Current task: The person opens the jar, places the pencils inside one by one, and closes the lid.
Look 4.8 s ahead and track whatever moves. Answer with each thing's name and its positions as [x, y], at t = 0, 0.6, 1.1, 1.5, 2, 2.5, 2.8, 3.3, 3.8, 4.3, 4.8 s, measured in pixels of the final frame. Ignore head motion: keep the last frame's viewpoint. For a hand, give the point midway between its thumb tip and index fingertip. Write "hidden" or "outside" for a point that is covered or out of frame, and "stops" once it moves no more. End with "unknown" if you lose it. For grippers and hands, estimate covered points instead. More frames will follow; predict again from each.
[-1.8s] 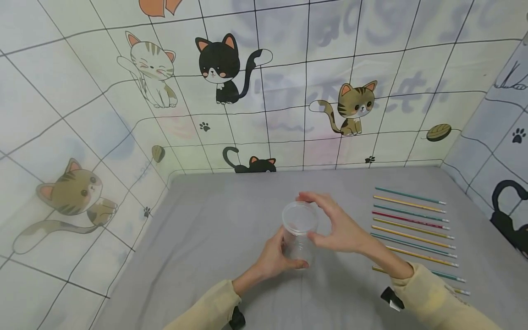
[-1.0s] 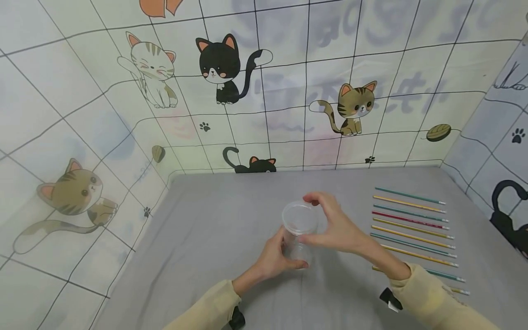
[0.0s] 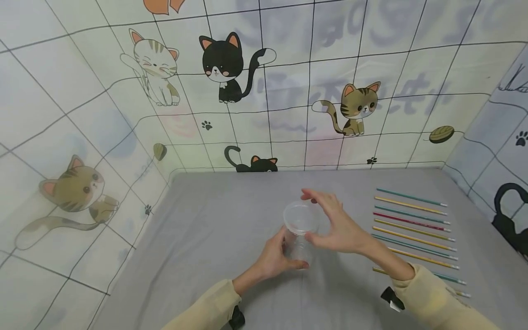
clear round plastic lid: [301, 216] [300, 216] [298, 216] [296, 218] [297, 218] [299, 219] [300, 219] [304, 215] [330, 222] [346, 243] [335, 279]
right hand: [307, 214] [306, 213] [302, 215] [300, 215] [303, 216] [303, 219] [303, 218] [308, 214] [330, 220] [348, 241] [335, 276]

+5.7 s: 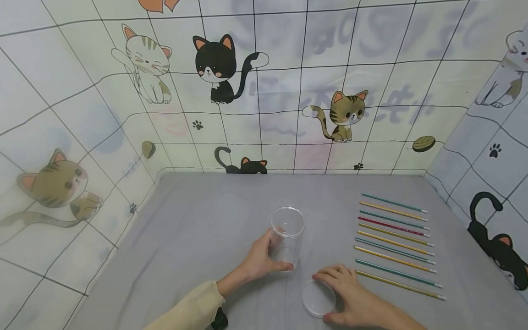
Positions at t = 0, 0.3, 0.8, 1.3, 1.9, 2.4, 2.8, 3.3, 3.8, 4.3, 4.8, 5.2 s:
yellow pencil: [399, 285] [399, 285] [399, 285] [399, 285] [399, 285] [399, 285] [399, 285] [400, 285] [398, 281] [397, 271] [378, 245] [360, 223]
right hand: [319, 297] [324, 289] [355, 261] [370, 262] [373, 267] [372, 272] [371, 274] [369, 277] [371, 270] [368, 247] [356, 220] [340, 194]

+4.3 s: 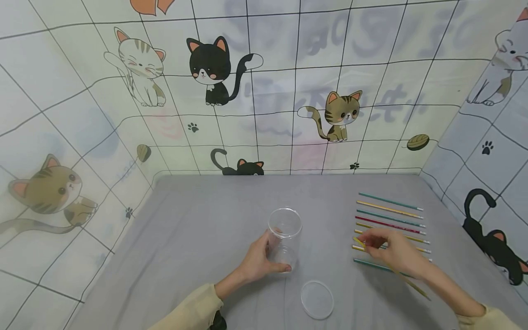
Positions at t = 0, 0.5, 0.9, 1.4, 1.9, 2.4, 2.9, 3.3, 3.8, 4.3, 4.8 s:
yellow pencil: [394, 270] [374, 244] [356, 222] [323, 196] [303, 182] [288, 176] [287, 195] [286, 208] [286, 220] [285, 224] [285, 239]
right hand: [365, 246] [352, 219] [335, 194] [311, 168] [296, 151] [285, 146] [283, 169] [282, 185] [283, 197] [282, 204] [288, 202]

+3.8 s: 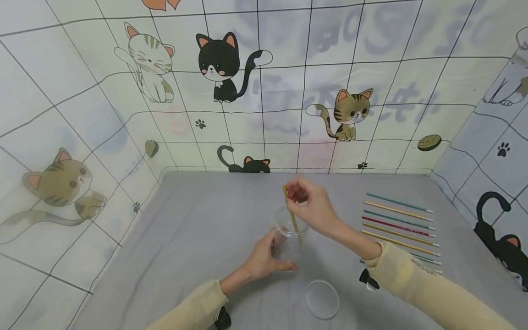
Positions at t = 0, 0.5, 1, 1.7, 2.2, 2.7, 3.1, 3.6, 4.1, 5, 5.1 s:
yellow pencil: [293, 219] [292, 223] [293, 238] stops
right hand: [290, 196] [290, 203] [295, 201] [343, 201] [364, 212] [377, 225] [382, 234] [386, 244] [385, 254] [376, 260] [375, 261]

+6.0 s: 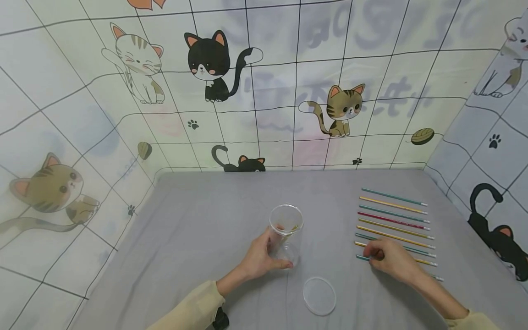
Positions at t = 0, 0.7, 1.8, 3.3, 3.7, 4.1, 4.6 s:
teal pencil: [398, 268] [398, 266] [390, 240] [298, 177] [281, 188] [275, 201] [282, 205]
right hand: [371, 261] [372, 256] [367, 219] [299, 156] [284, 167] [277, 179] [280, 184]

